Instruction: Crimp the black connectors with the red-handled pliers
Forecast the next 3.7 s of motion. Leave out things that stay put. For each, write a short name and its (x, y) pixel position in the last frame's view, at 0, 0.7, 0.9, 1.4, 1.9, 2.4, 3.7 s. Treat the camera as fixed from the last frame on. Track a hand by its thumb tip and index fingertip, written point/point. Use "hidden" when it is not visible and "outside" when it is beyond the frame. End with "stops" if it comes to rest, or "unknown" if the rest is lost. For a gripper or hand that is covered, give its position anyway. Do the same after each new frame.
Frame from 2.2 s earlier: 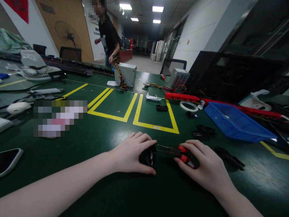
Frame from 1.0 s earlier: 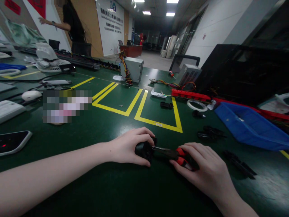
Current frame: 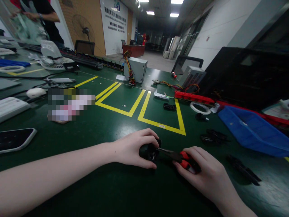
black connector: (149, 152) (153, 154) (153, 156) (151, 157) (151, 160) (151, 161) (151, 157)
left hand: (154, 169)/(160, 150) (155, 175)/(164, 146) (153, 179)/(166, 142) (156, 184)/(163, 147) (157, 184)/(162, 148) (160, 187)/(163, 150) (159, 183)/(157, 155)
right hand: (177, 162)/(181, 155) (184, 163)/(182, 159) (186, 163)/(182, 158) (186, 164)/(181, 159) (183, 164)/(183, 162) (183, 164)/(182, 162) (182, 159)/(182, 154)

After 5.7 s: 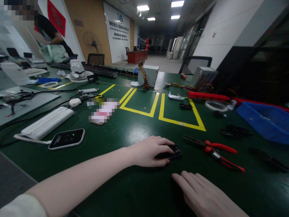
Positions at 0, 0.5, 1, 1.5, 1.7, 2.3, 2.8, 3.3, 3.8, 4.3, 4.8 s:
red-handled pliers: (209, 146) (209, 146) (209, 146) (209, 146) (209, 146) (209, 146) (209, 146) (206, 144) (212, 150) (205, 165) (204, 167)
black connector: (170, 154) (173, 158) (170, 157) (171, 157) (171, 157) (170, 158) (172, 158) (168, 160) (166, 161) (166, 155) (166, 155)
left hand: (169, 163)/(176, 155) (166, 164)/(176, 160) (168, 165)/(177, 151) (169, 164)/(177, 154) (169, 164)/(178, 154) (169, 165)/(178, 155) (170, 172)/(169, 159) (174, 183)/(169, 158) (172, 176)/(179, 159) (171, 171)/(174, 155) (171, 172)/(175, 154)
right hand: (200, 197)/(173, 182) (193, 161)/(186, 156) (185, 161)/(178, 159) (183, 161)/(177, 159) (183, 161)/(177, 160) (183, 164)/(177, 165) (202, 153)/(202, 139) (207, 151)/(206, 140) (215, 159)/(214, 143) (209, 173)/(205, 154) (209, 174)/(204, 156)

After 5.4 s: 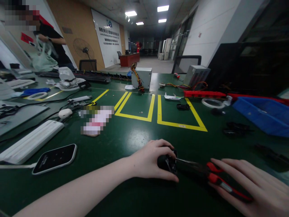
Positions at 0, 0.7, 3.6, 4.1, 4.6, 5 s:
red-handled pliers: (212, 172) (213, 173) (224, 183) (226, 179) stops
black connector: (168, 163) (168, 164) (169, 167) (172, 167) (172, 166) (173, 165)
left hand: (177, 184)/(178, 162) (176, 189)/(181, 160) (180, 196)/(180, 166) (183, 200)/(185, 165) (182, 193)/(182, 163) (182, 194)/(184, 164)
right hand: (219, 180)/(212, 160) (216, 183)/(208, 163) (221, 186)/(217, 167) (221, 184)/(216, 163) (223, 184)/(217, 163) (224, 184)/(221, 161)

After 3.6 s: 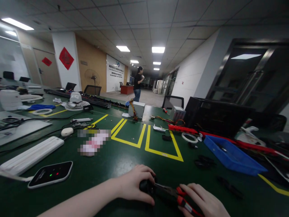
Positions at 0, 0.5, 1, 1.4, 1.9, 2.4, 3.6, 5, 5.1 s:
black connector: (148, 186) (149, 185) (149, 184) (150, 183) (151, 182) stops
left hand: (153, 211)/(156, 187) (154, 211)/(158, 183) (154, 206)/(157, 182) (154, 206)/(158, 182) (154, 209)/(158, 178) (155, 203)/(159, 175) (154, 204)/(158, 176) (155, 203)/(160, 177) (155, 202)/(159, 177)
right hand: (183, 204)/(180, 186) (184, 203)/(180, 184) (183, 201)/(180, 184) stops

